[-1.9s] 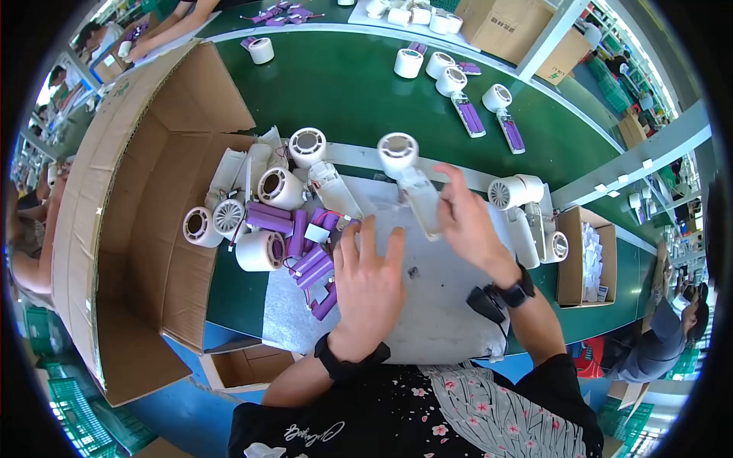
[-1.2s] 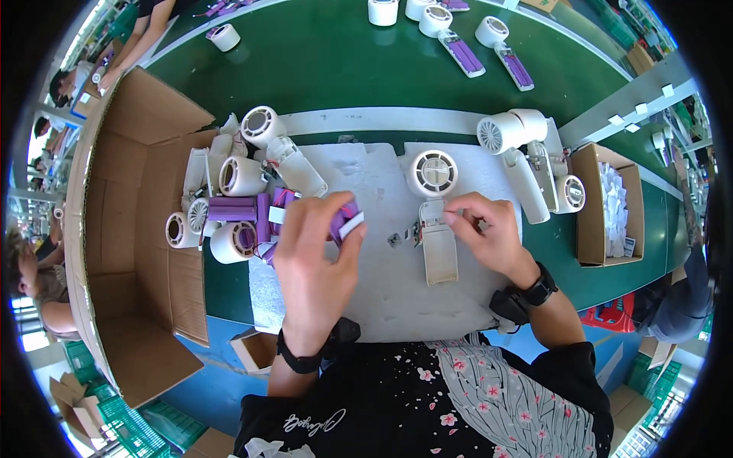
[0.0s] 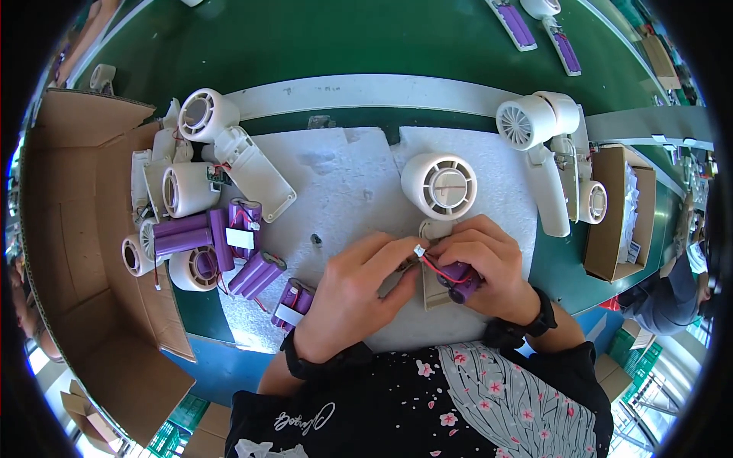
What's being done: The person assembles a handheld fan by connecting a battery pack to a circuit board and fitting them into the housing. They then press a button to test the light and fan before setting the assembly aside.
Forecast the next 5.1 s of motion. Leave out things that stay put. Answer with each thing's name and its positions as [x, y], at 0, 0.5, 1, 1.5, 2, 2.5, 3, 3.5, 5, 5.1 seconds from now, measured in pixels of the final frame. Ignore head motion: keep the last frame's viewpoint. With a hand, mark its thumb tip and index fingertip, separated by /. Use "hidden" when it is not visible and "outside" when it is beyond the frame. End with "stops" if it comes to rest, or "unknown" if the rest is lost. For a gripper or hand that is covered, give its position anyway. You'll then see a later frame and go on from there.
purple battery pack: [460, 282] [458, 288] [485, 287] [479, 274] [482, 268] [479, 276] [464, 272] [461, 267] [475, 260] [475, 262]
left hand: [404, 276]/[419, 252] [398, 277]/[414, 267] [416, 277]/[420, 260] [417, 276]/[421, 250] [411, 276]/[413, 242] [411, 274]/[419, 245] [406, 269]/[427, 235] [407, 266]/[420, 245] [414, 267]/[429, 233] [416, 267]/[429, 231]
right hand: [438, 268]/[445, 258] [435, 277]/[440, 266] [446, 280]/[452, 270] [444, 267]/[441, 259] [446, 270]/[446, 260] [444, 275]/[447, 266] [438, 263]/[440, 240] [435, 265]/[434, 241] [442, 254]/[446, 238] [441, 254]/[444, 239]

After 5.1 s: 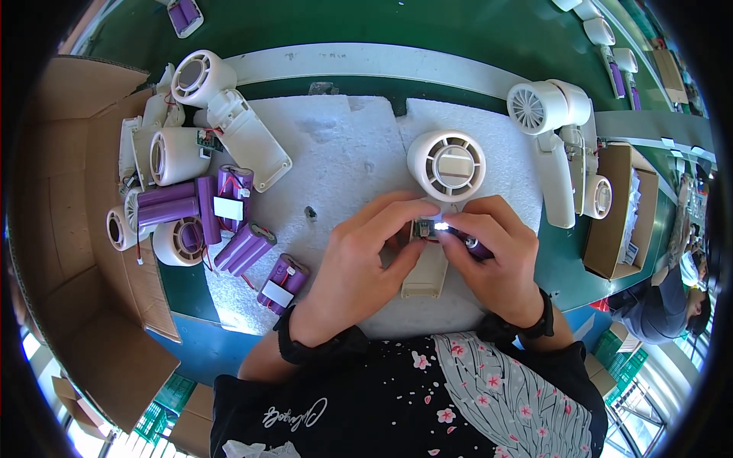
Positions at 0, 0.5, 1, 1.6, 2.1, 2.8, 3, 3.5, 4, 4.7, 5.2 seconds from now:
white handheld fan housing: [436, 208] [437, 208] [437, 210] [436, 213] [424, 197] [423, 195] [421, 196] [424, 195] [425, 198] [418, 193] [417, 194]
purple battery pack: [478, 246] [475, 251] [475, 250] [481, 259] [469, 229] [472, 227] [467, 225] [470, 225] [472, 228] [473, 254] [484, 271]
small white adhesive backing paper: hidden hidden hidden hidden [478, 222] [473, 209] [464, 209] [469, 214] [481, 215] [596, 55] [596, 55]
left hand: [414, 248]/[431, 211] [414, 242]/[428, 209] [419, 235]/[437, 209] [417, 233]/[446, 217] [403, 229]/[435, 203] [405, 227]/[429, 202] [400, 226]/[424, 200] [403, 228]/[430, 202] [404, 229]/[431, 203] [404, 226]/[427, 199] [411, 233]/[427, 202]
right hand: [442, 236]/[447, 220] [445, 238]/[446, 219] [443, 234]/[448, 218] [466, 277]/[469, 242] [490, 244]/[490, 235] [489, 243]/[493, 237] [486, 242]/[488, 236] [486, 247]/[491, 244] [506, 232]/[508, 227] [473, 272]/[458, 235] [495, 316]/[452, 237]

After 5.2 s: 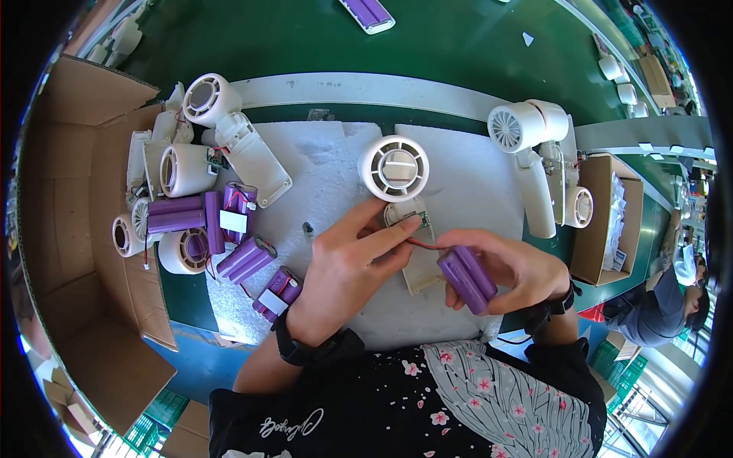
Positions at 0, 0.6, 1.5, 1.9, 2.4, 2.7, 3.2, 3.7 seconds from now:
white handheld fan housing: [404, 211] [404, 210] [406, 209] [408, 209] [412, 204] [416, 200] [409, 145] [452, 26]
purple battery pack: [467, 278] [429, 272] [420, 261] [421, 254] [423, 258] [428, 258] [422, 200] [450, 40]
left hand: [400, 248]/[415, 218] [396, 241]/[414, 216] [409, 262]/[415, 217] [409, 262]/[413, 216] [415, 264]/[426, 214] [419, 262]/[430, 212] [401, 316]/[409, 279] [319, 285]/[324, 273]
right hand: [481, 322]/[438, 250] [437, 297]/[420, 249] [435, 288]/[428, 254] [424, 269]/[421, 234] [437, 278]/[428, 251] [434, 284]/[426, 239] [431, 233]/[416, 187] [291, 139]/[268, 99]

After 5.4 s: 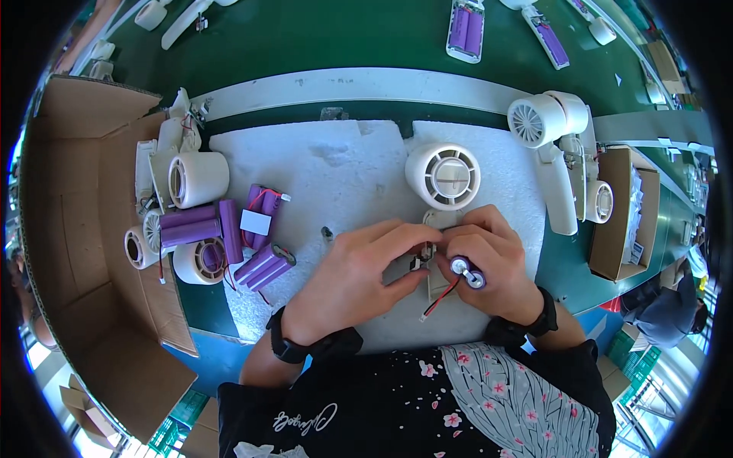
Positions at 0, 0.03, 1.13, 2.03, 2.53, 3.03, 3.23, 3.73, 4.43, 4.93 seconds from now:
purple battery pack: [467, 273] [467, 273] [490, 260] [501, 258] [485, 242] [479, 242] [479, 241] [477, 238] [470, 256] [474, 252]
left hand: [421, 271]/[437, 243] [418, 271]/[436, 245] [416, 264]/[429, 250] [430, 264]/[433, 248] [422, 258]/[426, 240] [412, 264]/[431, 228] [412, 264]/[425, 230] [415, 262]/[425, 237] [414, 252]/[437, 225] [418, 250]/[430, 230]
right hand: [444, 258]/[456, 255] [443, 258]/[454, 255] [459, 250]/[461, 241] [455, 261]/[461, 254] [453, 255]/[449, 246] [449, 260]/[449, 254] [450, 260]/[451, 255] [452, 259]/[454, 254] [443, 252]/[447, 224] [442, 252]/[446, 221]

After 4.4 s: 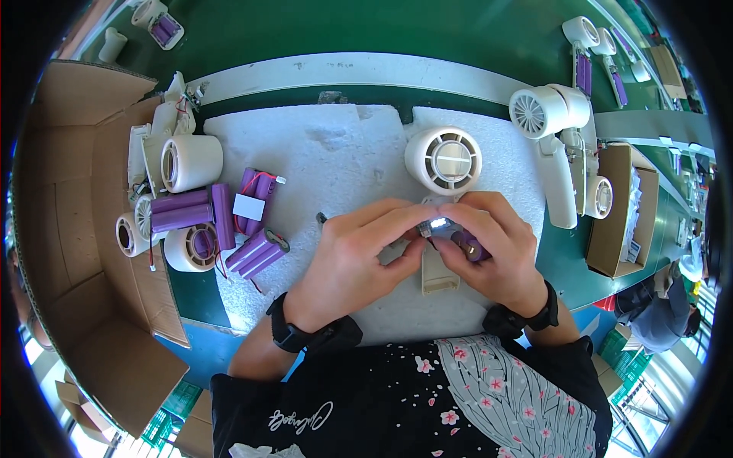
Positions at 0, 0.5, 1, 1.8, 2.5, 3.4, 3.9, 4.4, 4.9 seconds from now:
white handheld fan housing: [441, 204] [441, 204] [441, 205] [441, 205] [442, 201] [434, 197] [434, 202] [434, 202] [425, 201]
purple battery pack: [468, 245] [473, 241] [471, 239] [480, 248] [481, 236] [471, 220] stops
left hand: [411, 240]/[435, 212] [415, 238]/[428, 217] [414, 240]/[430, 218] [415, 237]/[437, 207] [417, 229]/[442, 211] [411, 224]/[434, 201] [411, 222]/[434, 198] stops
right hand: [441, 241]/[446, 211] [439, 241]/[444, 208] [440, 237]/[445, 205] [453, 235]/[456, 217] [452, 230]/[459, 209] [481, 237]/[487, 227] [483, 241]/[489, 233] [484, 229]/[488, 223] [550, 235]/[573, 197]

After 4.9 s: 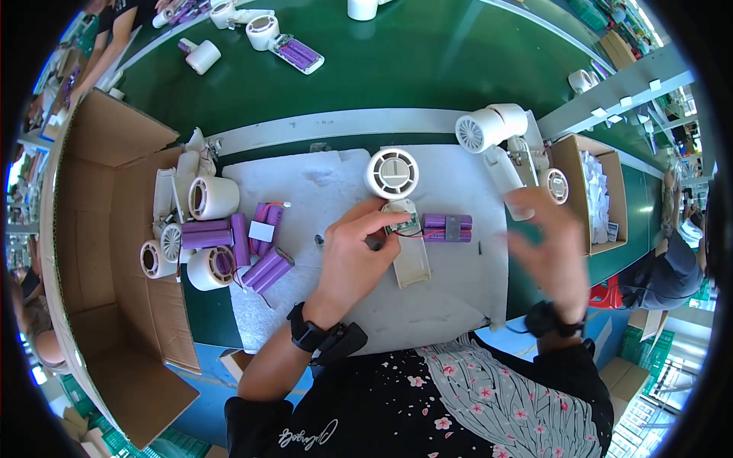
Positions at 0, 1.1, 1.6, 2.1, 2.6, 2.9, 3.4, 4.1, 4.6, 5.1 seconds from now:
white handheld fan housing: [400, 211] [390, 189] [379, 189] [378, 192] [373, 229] [326, 86] [341, 26] stops
purple battery pack: [448, 228] [431, 270] [414, 258] [403, 251] [399, 277] [352, 119] [369, 46] stops
purple battery pack: [265, 228] [265, 228] [265, 228] [265, 228] [265, 228] [265, 228] [246, 263] [404, 227] [375, 238] [393, 273]
white handheld fan housing: [490, 156] [490, 156] [490, 156] [490, 156] [490, 156] [490, 156] [490, 156] [492, 147] [462, 155] [386, 182]
left hand: [394, 236]/[407, 213] [402, 242]/[413, 216] [398, 242]/[415, 216] [408, 255]/[415, 214] [410, 249]/[414, 209] [369, 211]/[364, 175] [296, 207]/[298, 187] [406, 207]/[419, 198] [383, 191]/[395, 179] [420, 232]/[423, 215]
right hand: [515, 227]/[525, 189] [444, 306]/[422, 244] [429, 295]/[424, 257] [420, 286]/[414, 238] [426, 279]/[411, 232] [404, 157]/[389, 112] [464, 182]/[465, 152] [496, 186]/[501, 149] [477, 195]/[472, 169] [425, 247]/[413, 219]

